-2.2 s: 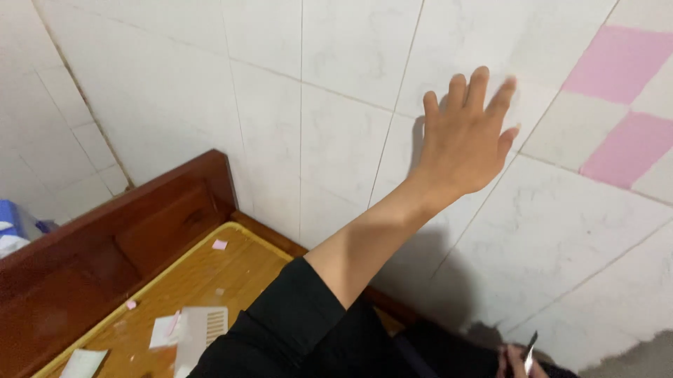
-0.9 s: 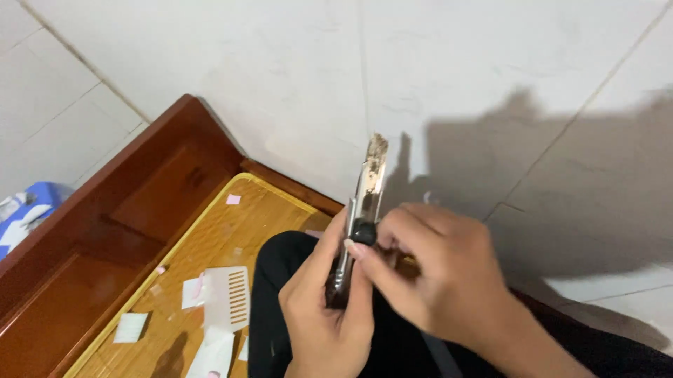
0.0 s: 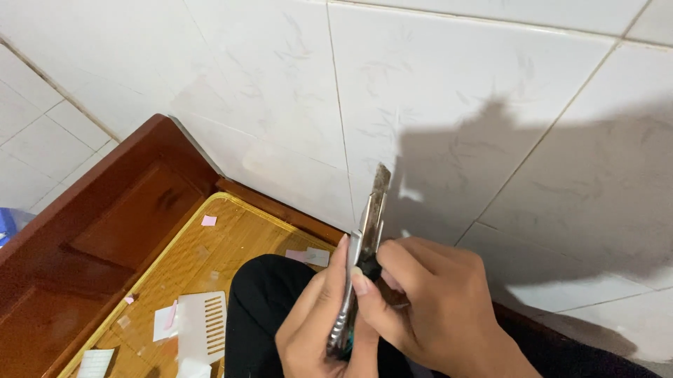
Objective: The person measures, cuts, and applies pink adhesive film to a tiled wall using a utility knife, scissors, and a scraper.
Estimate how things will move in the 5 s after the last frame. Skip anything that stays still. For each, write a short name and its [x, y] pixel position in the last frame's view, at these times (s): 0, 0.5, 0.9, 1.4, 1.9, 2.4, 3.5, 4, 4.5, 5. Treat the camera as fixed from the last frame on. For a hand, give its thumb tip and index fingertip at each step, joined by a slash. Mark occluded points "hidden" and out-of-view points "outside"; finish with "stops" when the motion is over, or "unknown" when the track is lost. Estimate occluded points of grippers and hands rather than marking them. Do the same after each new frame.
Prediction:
silver and black utility knife: [360, 262] [356, 268] [371, 263] [379, 277] [382, 274] [384, 261] [376, 239] [341, 271] [471, 322] [592, 369]
translucent plastic ruler: [405, 354] [405, 354] [405, 354] [405, 354] [405, 354] [405, 354] [405, 354] [405, 354] outside outside
left hand: [372, 304]/[350, 248] [361, 314]/[350, 262] [371, 309]/[369, 274] [381, 315]/[388, 290] [380, 308]/[364, 273] [376, 314]/[373, 266] [362, 294]/[358, 242] [354, 313]/[344, 266] unknown
right hand: [361, 279]/[390, 292] [368, 276]/[371, 271] [405, 258]/[388, 296] [457, 220]/[447, 242] [465, 218]/[453, 231] [467, 211]/[438, 234] [403, 253]/[383, 246] [361, 277]/[355, 274] unknown

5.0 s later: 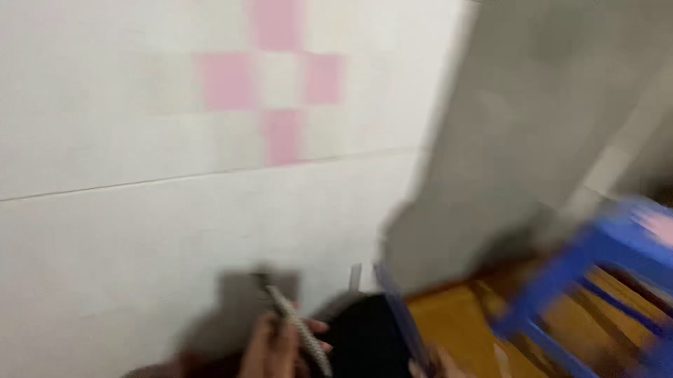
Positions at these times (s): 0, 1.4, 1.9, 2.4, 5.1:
silver and black utility knife: [298, 327] [352, 317] outside outside outside
white slotted plastic scraper: outside outside outside outside [112, 202]
left hand: [286, 323]/[292, 311] [368, 333]/[359, 333] unknown
right hand: [414, 367]/[422, 349] [362, 318]/[361, 309] [220, 316]/[207, 311] outside [63, 278]/[100, 273]

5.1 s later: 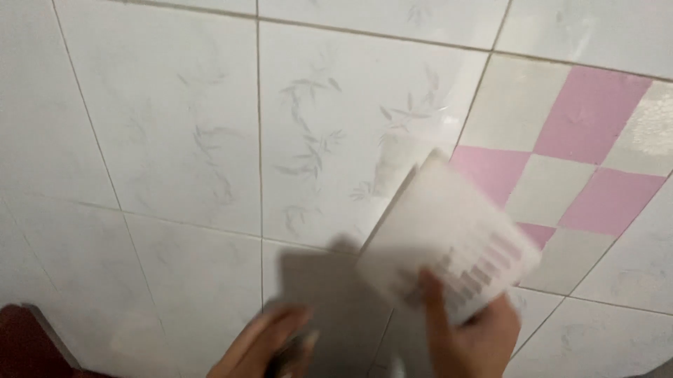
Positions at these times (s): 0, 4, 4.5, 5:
silver and black utility knife: [292, 355] [384, 248] [386, 266] [405, 285]
white slotted plastic scraper: [447, 237] [438, 193] [438, 219] [446, 245]
left hand: [311, 350]/[309, 314] [402, 232]/[390, 191] [415, 256]/[401, 211] [441, 285]/[428, 234]

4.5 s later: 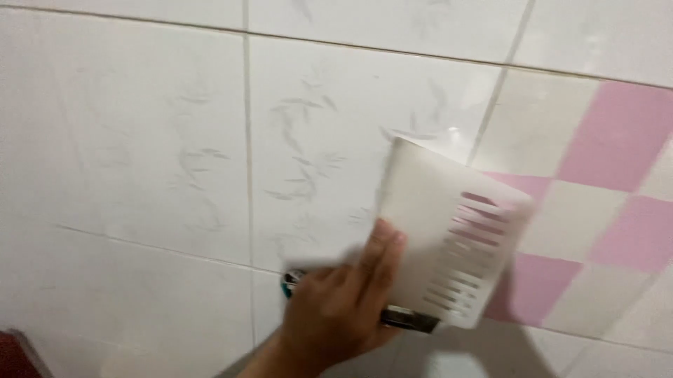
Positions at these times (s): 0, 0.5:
silver and black utility knife: [376, 312] [404, 337]
white slotted plastic scraper: [450, 231] [486, 270]
left hand: [416, 295]/[394, 236] [452, 334]/[432, 267]

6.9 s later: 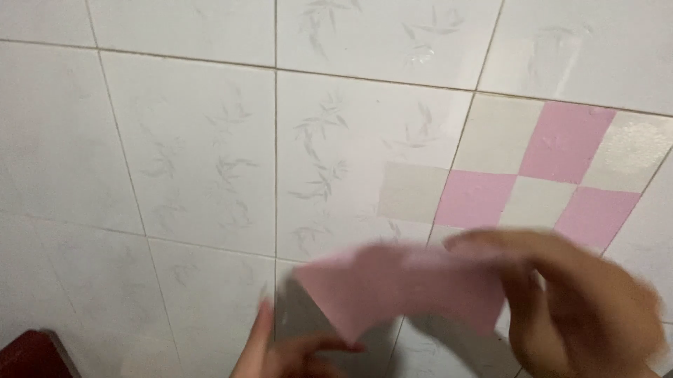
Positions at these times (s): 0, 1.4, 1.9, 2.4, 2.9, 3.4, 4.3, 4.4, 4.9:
pink adhesive film sheet: [405, 289] [350, 181] [355, 187] [356, 185] [358, 186] [322, 262] [332, 293] stops
left hand: [256, 296]/[329, 287] [300, 166]/[299, 177] [302, 165]/[299, 161] [299, 156]/[297, 158] [303, 158]/[303, 164] [262, 217]/[260, 217] [276, 266]/[274, 267] [275, 268]/[273, 270] [281, 273]/[279, 274]
right hand: [493, 263]/[475, 249] [410, 159]/[411, 164] [426, 160]/[414, 169] [429, 157]/[416, 170] [430, 159]/[417, 176] [387, 241]/[392, 255] [392, 271]/[396, 270] [390, 272]/[392, 272] [391, 274]/[393, 275]

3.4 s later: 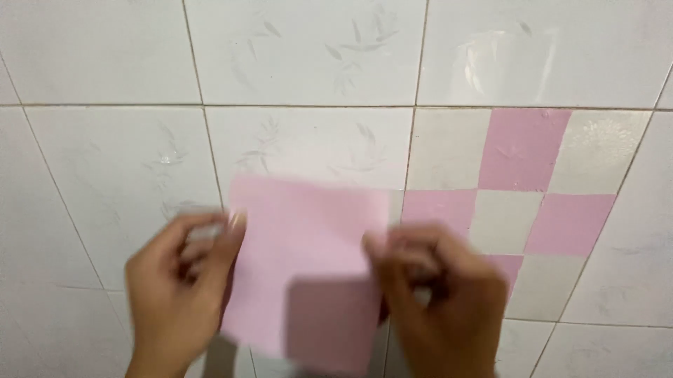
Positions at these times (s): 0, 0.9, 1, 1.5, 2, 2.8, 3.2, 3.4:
pink adhesive film sheet: [305, 273] [324, 305] [325, 306] [328, 307] [335, 269] [335, 261] [336, 262] [342, 264]
left hand: [241, 230]/[240, 230] [262, 281]/[261, 282] [262, 283]/[261, 284] [269, 287]/[267, 288] [278, 249]/[277, 255] [275, 237]/[274, 237] stops
right hand: [372, 245]/[378, 259] [386, 277]/[391, 275] [384, 278]/[388, 278] [386, 280]/[389, 281] [395, 244]/[397, 251] [396, 236]/[400, 245] [400, 234]/[402, 244] [405, 237]/[410, 243]

